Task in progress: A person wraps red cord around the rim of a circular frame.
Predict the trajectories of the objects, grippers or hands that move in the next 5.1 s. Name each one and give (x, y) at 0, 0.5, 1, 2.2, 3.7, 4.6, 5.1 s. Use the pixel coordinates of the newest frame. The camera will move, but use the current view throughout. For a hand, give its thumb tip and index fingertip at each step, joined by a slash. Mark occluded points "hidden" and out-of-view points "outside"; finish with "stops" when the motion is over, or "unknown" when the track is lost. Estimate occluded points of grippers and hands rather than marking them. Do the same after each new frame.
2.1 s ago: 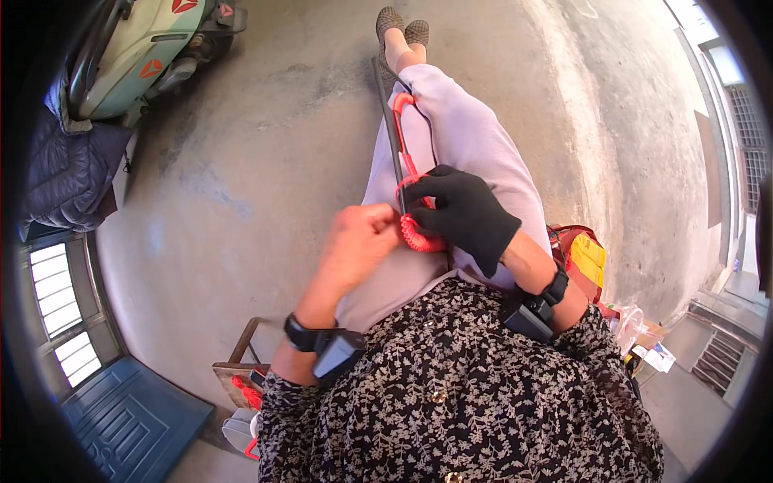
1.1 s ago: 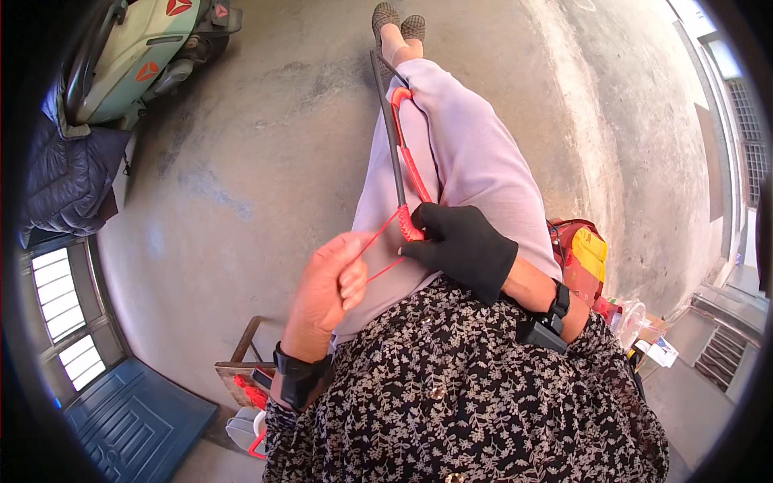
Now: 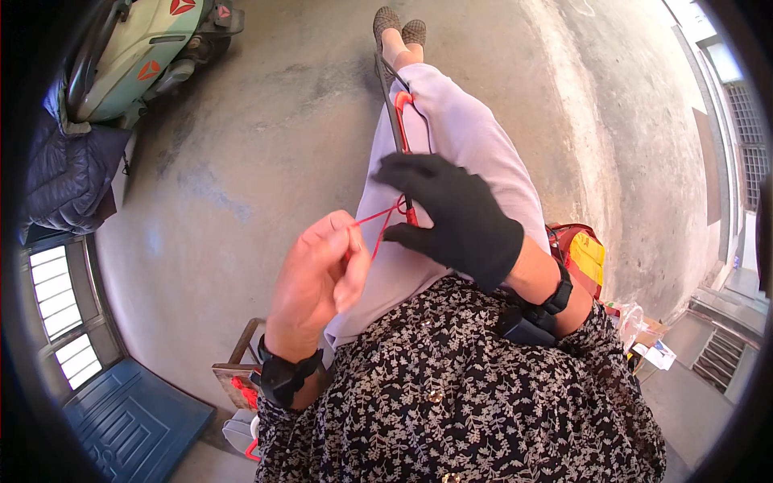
black square frame with red-wrapped ring: (400, 142) (412, 161) (404, 159) (399, 167) (395, 153) (339, 188) (370, 204)
red cord strand: (377, 220) (404, 224) (404, 202) (373, 236) (400, 219) (451, 211) (474, 248)
left hand: (331, 225)/(347, 245) (422, 244)/(403, 226) (398, 216)/(398, 219) (361, 230)/(373, 231) (416, 236)/(416, 222) (456, 227)/(453, 225) (462, 254)/(468, 229)
right hand: (395, 211)/(392, 179) (434, 204)/(428, 221) (415, 214)/(411, 202) (413, 258)/(418, 246) (422, 247)/(417, 237) (482, 215)/(455, 217) (463, 245)/(450, 224)

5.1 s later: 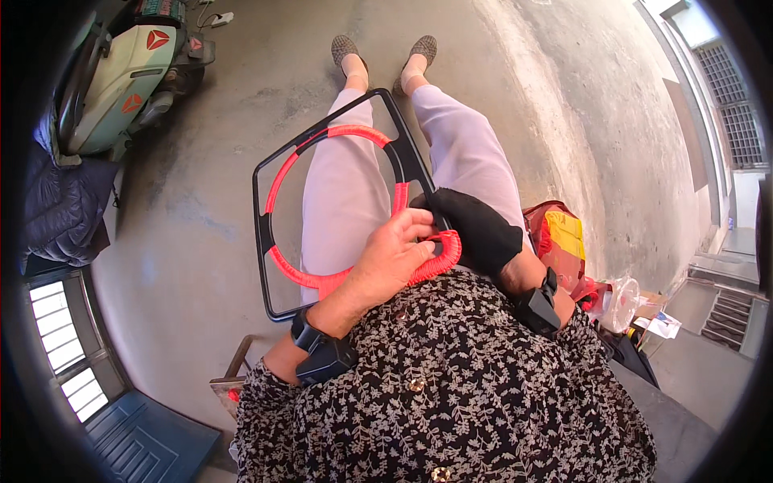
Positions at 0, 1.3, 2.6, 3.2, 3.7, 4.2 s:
black square frame with red-wrapped ring: (338, 205) (341, 194) (345, 186) (347, 179) (343, 179) (341, 180)
red cord strand: (442, 235) hidden hidden (296, 288) (292, 340) (298, 311)
left hand: (431, 242)/(435, 219) (286, 390)/(274, 392) (291, 387)/(280, 390) (292, 386)/(283, 390) (290, 379)/(279, 389) (291, 387)/(282, 394)
right hand: (430, 233)/(416, 216) (461, 221)/(451, 210) stops

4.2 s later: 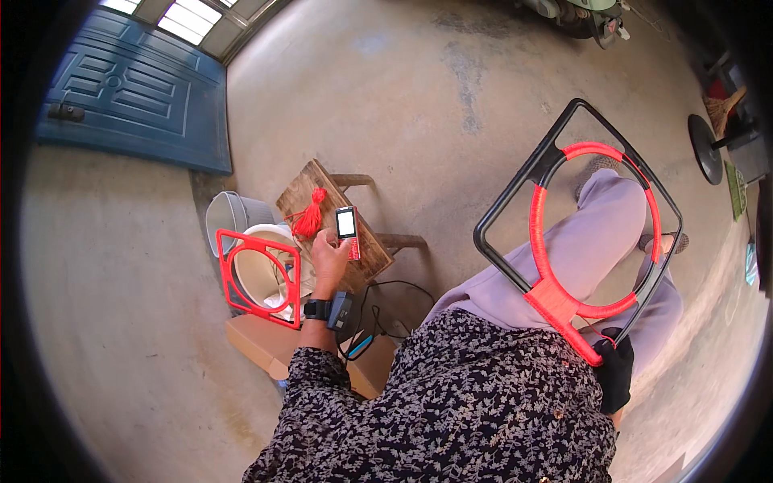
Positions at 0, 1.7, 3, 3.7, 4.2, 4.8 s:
black square frame with red-wrapped ring: (594, 229) (570, 222) (580, 230) (567, 224) stops
red cord strand: (452, 227) (626, 341) (594, 330) (603, 346) (626, 344) (595, 327)
red keypad mobile phone: (348, 232) (414, 255) stops
left hand: (347, 240)/(333, 233) (583, 345)/(577, 338) (587, 325)/(579, 330) (575, 344)/(570, 335) (568, 350)/(573, 337) (579, 340)/(594, 309)
right hand: (604, 345)/(605, 333) (604, 359)/(608, 360) (595, 339)/(595, 323) (647, 344)/(640, 345) (616, 347)/(614, 338) (600, 334)/(606, 328)

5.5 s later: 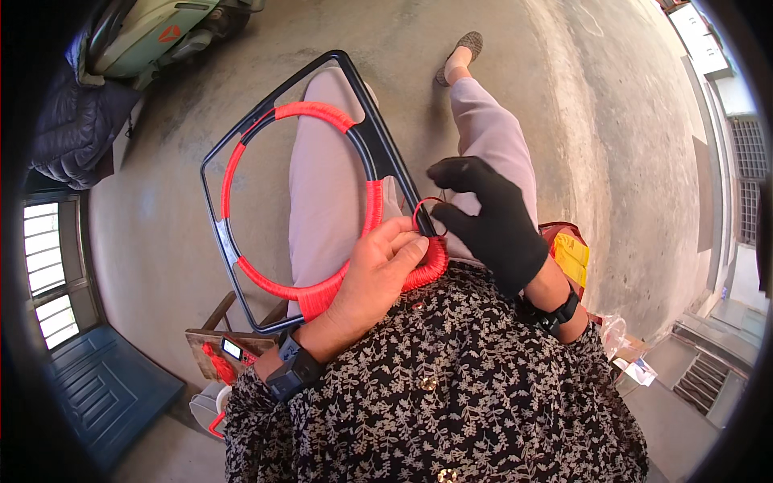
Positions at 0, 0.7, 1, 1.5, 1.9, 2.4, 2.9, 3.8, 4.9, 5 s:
red cord strand: (426, 203) (423, 221) (433, 219) (431, 225) (433, 236) (444, 211) (432, 232) (423, 242) (433, 230) (433, 231)
left hand: (424, 241)/(432, 226) (425, 241)/(432, 231) (423, 242)/(426, 232) (429, 244)/(432, 239) (438, 244)/(435, 240) (416, 244)/(409, 218) (417, 246)/(418, 239) (400, 244)/(402, 242) (416, 238)/(417, 230) (418, 240)/(417, 231)
right hand: (439, 197)/(442, 178) (440, 236)/(429, 237) (452, 229)/(445, 229) (460, 244)/(454, 231) (443, 224)/(444, 237) (451, 216)/(440, 205) (440, 223)/(421, 215) (430, 256)/(428, 241) (447, 232)/(439, 234) (446, 228)/(436, 229)

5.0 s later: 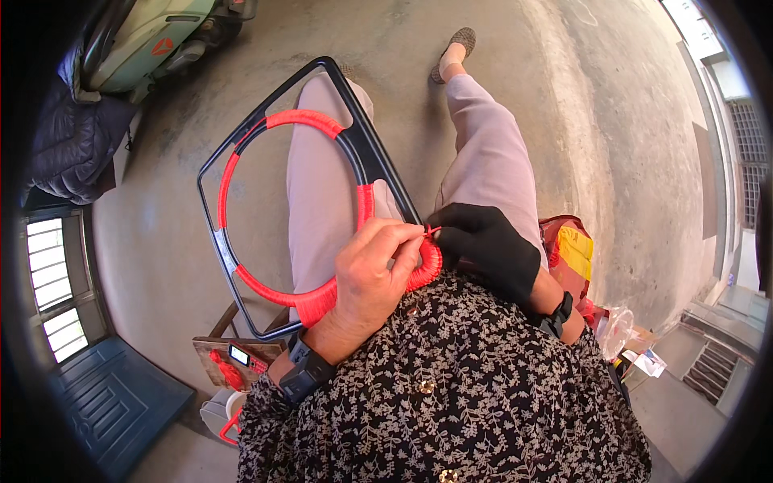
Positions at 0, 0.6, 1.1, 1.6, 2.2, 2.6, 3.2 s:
red cord strand: (431, 231) (444, 215) (454, 218) (452, 242) (446, 244) (444, 243) (427, 227)
left hand: (416, 240)/(415, 232) (420, 236)/(426, 237) (435, 275)/(408, 226) (444, 290)/(419, 236) (435, 283)/(411, 239) (436, 283)/(416, 243) (409, 231)/(422, 235)
right hand: (444, 227)/(434, 229) (454, 211)/(448, 213) (450, 231)/(448, 221) (444, 279)/(445, 232) (441, 277)/(440, 232) (440, 273)/(438, 233) (445, 235)/(435, 233)

